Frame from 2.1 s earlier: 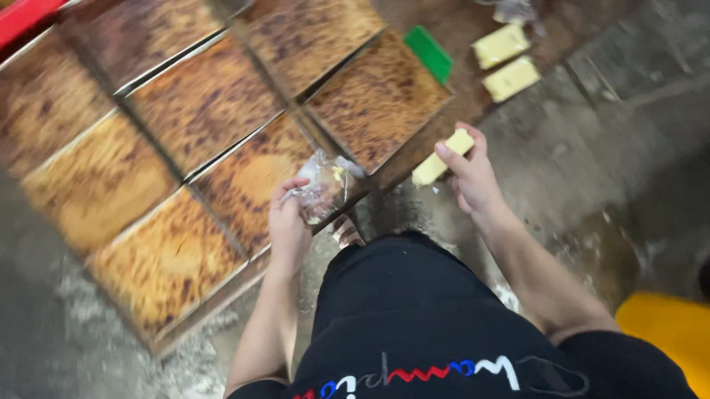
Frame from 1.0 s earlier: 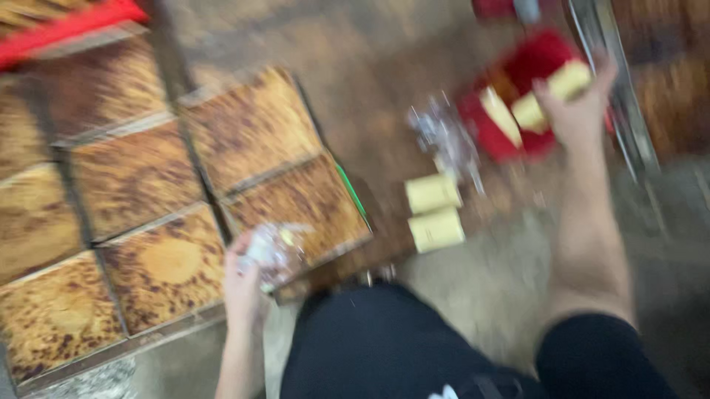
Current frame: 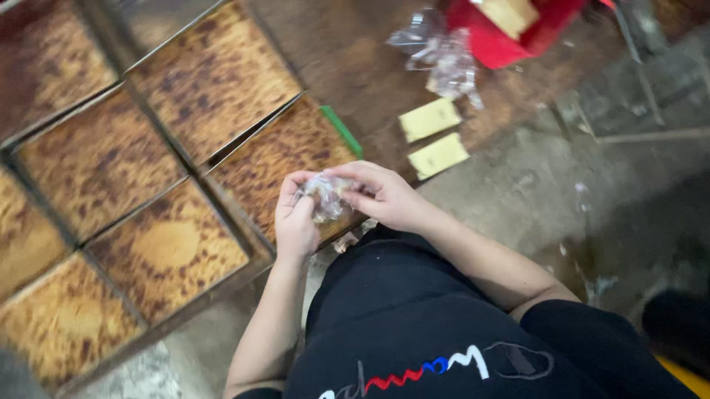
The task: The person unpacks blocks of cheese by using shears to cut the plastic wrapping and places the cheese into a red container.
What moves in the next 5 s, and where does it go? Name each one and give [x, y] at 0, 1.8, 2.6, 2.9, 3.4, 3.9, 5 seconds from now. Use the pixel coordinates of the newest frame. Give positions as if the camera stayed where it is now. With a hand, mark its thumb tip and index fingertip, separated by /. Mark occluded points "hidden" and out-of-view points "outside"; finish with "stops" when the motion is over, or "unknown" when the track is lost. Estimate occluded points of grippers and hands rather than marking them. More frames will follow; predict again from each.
yellow cheese block: [429, 120] [379, 117] [395, 139] [362, 137] [356, 162] [364, 161] [367, 179]
red and black shears: hidden outside outside [515, 66] [441, 162] [457, 177] [469, 139]
clear plastic wrapper: [326, 194] [417, 43] stops
left hand: [313, 195]/[311, 176] [413, 105]/[379, 96] [392, 126]/[392, 115] [356, 139]/[352, 135] [353, 168]/[350, 166] [364, 175]/[359, 171] [354, 171]/[361, 161]
right hand: [345, 199]/[330, 174] outside outside [491, 79]/[493, 46] [460, 157]/[447, 106] [456, 147]/[454, 110] [458, 140]/[461, 121]

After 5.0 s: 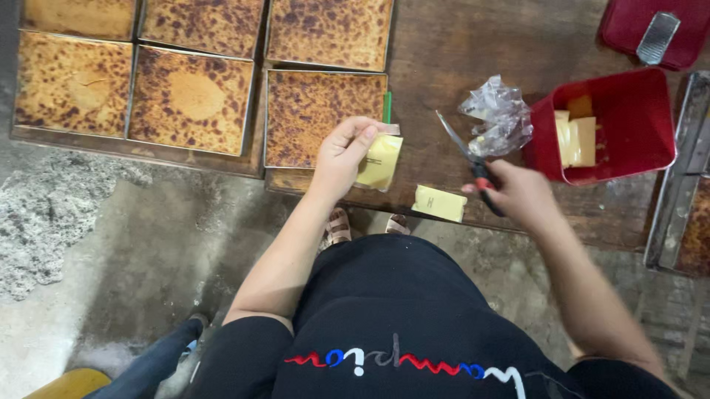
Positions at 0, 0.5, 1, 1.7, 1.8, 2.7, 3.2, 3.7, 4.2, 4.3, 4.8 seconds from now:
yellow cheese block: [379, 162] [405, 161] [432, 159] [537, 125] [551, 117] [425, 156] [419, 152] stops
red and black shears: [475, 164] [455, 142] stops
left hand: [374, 131]/[386, 130] [396, 136]/[409, 138] [395, 128]/[403, 136] [406, 157]/[405, 170] [408, 180]/[409, 190] [419, 185]/[433, 131] [421, 176]/[422, 136] [423, 177]/[415, 145] [410, 176]/[413, 131] [408, 176]/[412, 136] [400, 184]/[410, 153]
right hand: [471, 194]/[486, 184] [418, 182]/[426, 146] [413, 175]/[426, 146] [561, 137]/[531, 111] [587, 125]/[553, 95] [450, 160]/[453, 121] [444, 172]/[454, 166] [438, 172]/[446, 162] [428, 175]/[431, 170] [432, 181]/[429, 173] [430, 173]/[430, 166]

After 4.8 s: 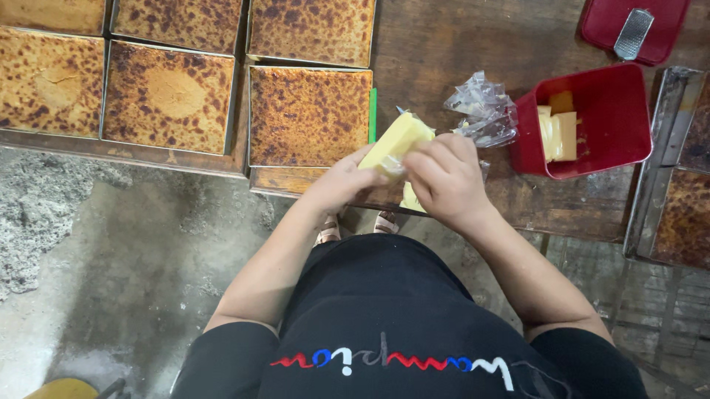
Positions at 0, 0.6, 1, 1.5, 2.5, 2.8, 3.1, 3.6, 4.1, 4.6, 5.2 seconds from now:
yellow cheese block: [397, 145] [354, 135] [380, 163] [459, 139] [465, 164] [458, 169] [456, 170] [460, 169] [453, 168] [506, 153] [614, 119]
clear plastic wrapper: [394, 164] [393, 168] [387, 218] [399, 183] [388, 189] [379, 195] [384, 196] [392, 190] [386, 182] [368, 177] [353, 173]
left hand: [382, 181]/[390, 148] [329, 133]/[362, 138] [353, 148]/[375, 150] [403, 158]/[402, 158] [412, 171]/[410, 145] [409, 166]/[408, 159] [400, 169]/[396, 165] [405, 169]/[391, 169] [387, 154]/[387, 160] [357, 143]/[366, 147] [350, 129]/[346, 138]
right hand: [410, 169]/[408, 161] [432, 176]/[424, 180] [432, 228]/[430, 172] [424, 164]/[424, 130] [441, 187]/[425, 161] [441, 192]/[424, 165] [434, 195]/[422, 168] [436, 192]/[427, 165] [434, 199]/[428, 168] [488, 183]/[461, 150] [534, 146]/[544, 140]

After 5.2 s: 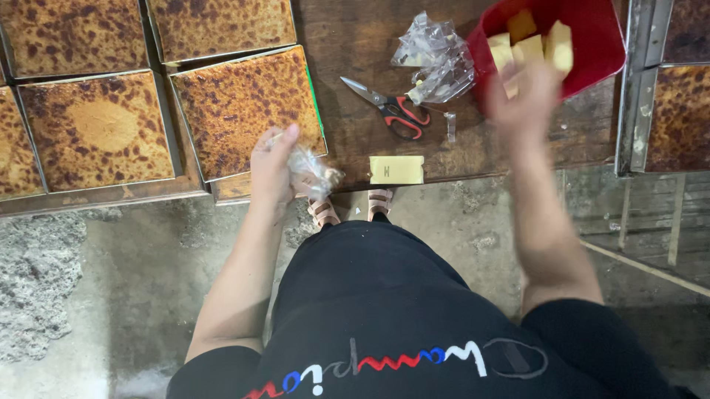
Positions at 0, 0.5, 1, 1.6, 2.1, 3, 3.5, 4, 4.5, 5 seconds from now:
yellow cheese block: [396, 170] [399, 173] [399, 164] [381, 139] [378, 140] [393, 135] [395, 135] [396, 133] [394, 134] [390, 133]
red and black shears: [386, 105] [387, 106] [443, 118] [417, 120] [421, 128] [459, 138] [458, 131] [465, 131] [462, 130] [446, 142]
clear plastic wrapper: [309, 172] [326, 171] [338, 170] hidden hidden hidden hidden hidden [363, 167] [366, 170]
left hand: [292, 128]/[291, 138] [372, 174]/[380, 159] [381, 167]/[386, 154] [375, 163]/[363, 132] [371, 148]/[373, 140] [372, 139]/[378, 133] [375, 139]/[381, 134] [370, 139]/[378, 131] [368, 137]/[372, 129] [372, 132]/[370, 125]
right hand: [493, 89]/[501, 79] [400, 133]/[405, 122] [431, 160]/[426, 143] [395, 140]/[405, 131] [414, 156]/[428, 137] [446, 172]/[461, 157] [440, 168]/[453, 152] [447, 167]/[459, 148] [447, 168]/[460, 152] [425, 177]/[448, 162]

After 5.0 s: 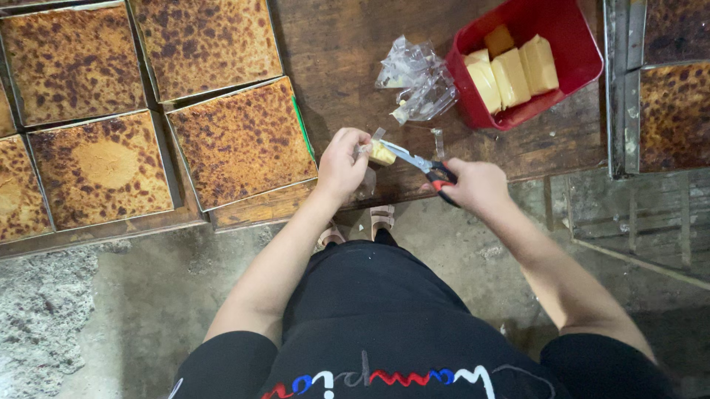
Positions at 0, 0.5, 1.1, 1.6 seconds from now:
red and black shears: [427, 167] [427, 168] [400, 145] [406, 140]
clear plastic wrapper: [365, 184] [367, 181] [351, 201] hidden
left hand: [369, 147]/[367, 140] [366, 145]/[361, 141] [380, 167]/[383, 142] [374, 169]/[378, 163]
right hand: [425, 188]/[449, 171] [413, 180]/[421, 183] [385, 165]/[392, 153] [403, 163]/[408, 158]

